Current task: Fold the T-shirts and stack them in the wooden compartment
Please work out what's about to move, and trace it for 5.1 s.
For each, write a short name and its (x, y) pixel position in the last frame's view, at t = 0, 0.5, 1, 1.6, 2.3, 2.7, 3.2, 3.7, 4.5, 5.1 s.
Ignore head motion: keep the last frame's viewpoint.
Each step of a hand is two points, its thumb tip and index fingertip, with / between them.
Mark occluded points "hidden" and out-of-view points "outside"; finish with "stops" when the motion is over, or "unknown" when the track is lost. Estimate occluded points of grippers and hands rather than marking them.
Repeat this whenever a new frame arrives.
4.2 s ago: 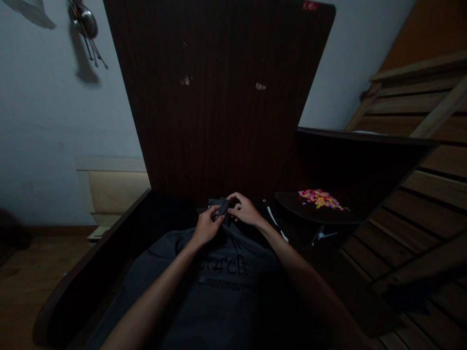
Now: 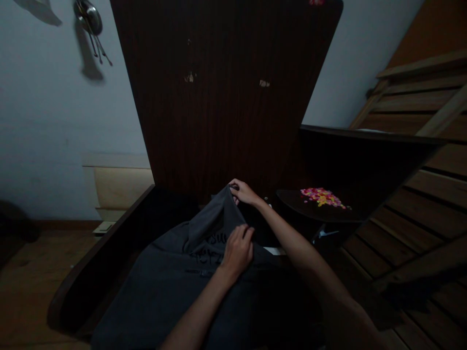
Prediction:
dark gray printed T-shirt: (204, 282) (202, 281) (194, 277) (199, 270) (205, 268) (207, 262) (215, 251) (210, 262) (200, 267) (198, 263)
left hand: (247, 240)/(255, 230) (258, 254)/(249, 255) (214, 243)/(205, 228) (201, 229)/(197, 219) (197, 225)/(202, 213) (189, 221)/(193, 219) (201, 201)/(205, 201) (212, 218)/(212, 214) (169, 252)/(169, 242) (158, 256)/(159, 256)
right hand: (228, 189)/(228, 189) (229, 189)/(231, 188) (234, 186)/(237, 186) (240, 187)/(242, 187) (240, 186)/(240, 185) (245, 181)/(244, 180) (263, 183)/(265, 184) (257, 203)/(257, 202) (256, 207)/(256, 206) (254, 207)/(256, 207)

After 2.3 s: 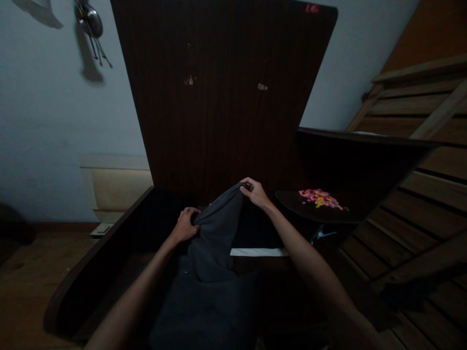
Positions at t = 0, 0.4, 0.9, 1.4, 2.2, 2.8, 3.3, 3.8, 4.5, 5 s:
dark gray printed T-shirt: (204, 270) (206, 264) (214, 253) (209, 264) (199, 270) (197, 265) (199, 260) (199, 260) (198, 256) (200, 231)
left hand: (196, 227)/(201, 214) (188, 223)/(192, 221) (200, 203)/(204, 203) (211, 220)/(211, 216) (168, 254)/(168, 244) (157, 258)/(158, 258) (164, 263)/(161, 254) (145, 275)/(151, 257) (152, 256)/(150, 262) unknown
right hand: (239, 188)/(239, 187) (243, 183)/(243, 182) (262, 184)/(263, 186) (256, 205)/(256, 204) (255, 209)/(255, 208) (253, 209)/(255, 209) (221, 214)/(220, 209) (216, 215)/(219, 214) (225, 205)/(226, 208) (240, 196)/(240, 200)

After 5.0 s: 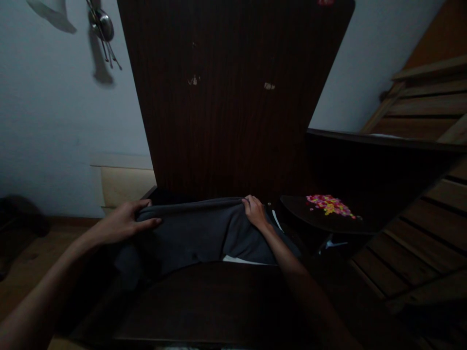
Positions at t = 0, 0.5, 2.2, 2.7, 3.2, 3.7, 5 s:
dark gray printed T-shirt: (201, 233) (206, 231) (219, 240) (220, 240) (221, 239) (221, 241) (215, 241)
right hand: (243, 199)/(243, 203) (246, 200)/(248, 201) (276, 221)/(277, 222) (277, 224)/(279, 226) (282, 235)/(284, 238) (289, 247)/(291, 244) (292, 251)/(296, 244)

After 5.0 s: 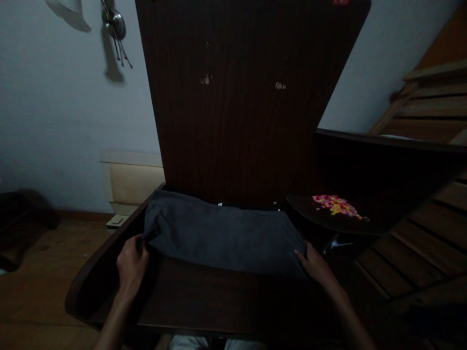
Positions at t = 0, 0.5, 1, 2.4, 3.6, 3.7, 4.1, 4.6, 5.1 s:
left hand: (143, 243)/(145, 236) (142, 235)/(139, 231) (138, 257)/(141, 245) (137, 261)/(148, 250) (138, 259)/(145, 248) (131, 264)/(144, 250) (140, 258)/(146, 262) (147, 261)/(148, 261) (137, 266)/(148, 259)
right hand: (297, 250)/(302, 243) (297, 250)/(300, 243) (296, 251)/(298, 244) (168, 210)/(167, 201) (189, 195)/(188, 194) (191, 200)/(190, 198) (202, 233)/(196, 231) (193, 222)/(192, 217) (185, 212)/(186, 208)

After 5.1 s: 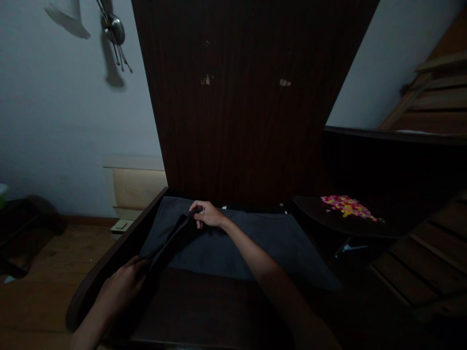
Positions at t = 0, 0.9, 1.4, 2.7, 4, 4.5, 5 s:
left hand: (140, 275)/(151, 267) (140, 266)/(140, 261) (137, 256)/(140, 255) (145, 262)/(143, 255) (151, 270)/(150, 264) (150, 262)/(145, 263) (147, 263)/(143, 265)
right hand: (188, 217)/(189, 213) (182, 199)/(184, 197) (172, 205)/(168, 192) (220, 217)/(217, 214) stops

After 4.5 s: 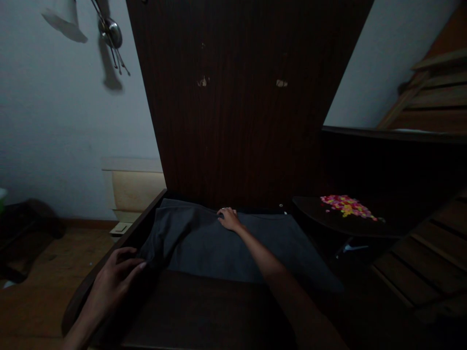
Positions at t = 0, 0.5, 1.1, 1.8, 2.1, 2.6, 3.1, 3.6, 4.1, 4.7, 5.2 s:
left hand: (149, 265)/(143, 267) (145, 266)/(141, 268) (165, 219)/(155, 209) (162, 197)/(161, 191) (164, 199)/(162, 193) (206, 213)/(208, 210) (219, 225)/(218, 214) (224, 219)/(227, 214) (224, 217)/(224, 217) (224, 212)/(223, 212) (223, 221)/(225, 218)
right hand: (219, 219)/(216, 216) (218, 218)/(217, 216) (219, 218)/(217, 216) (221, 212)/(220, 212) (219, 214)/(221, 212) (223, 213)/(222, 213) (242, 222)/(240, 214) (244, 217)/(242, 216) (240, 219)/(242, 217) (243, 213)/(245, 213) (245, 214)/(247, 215)

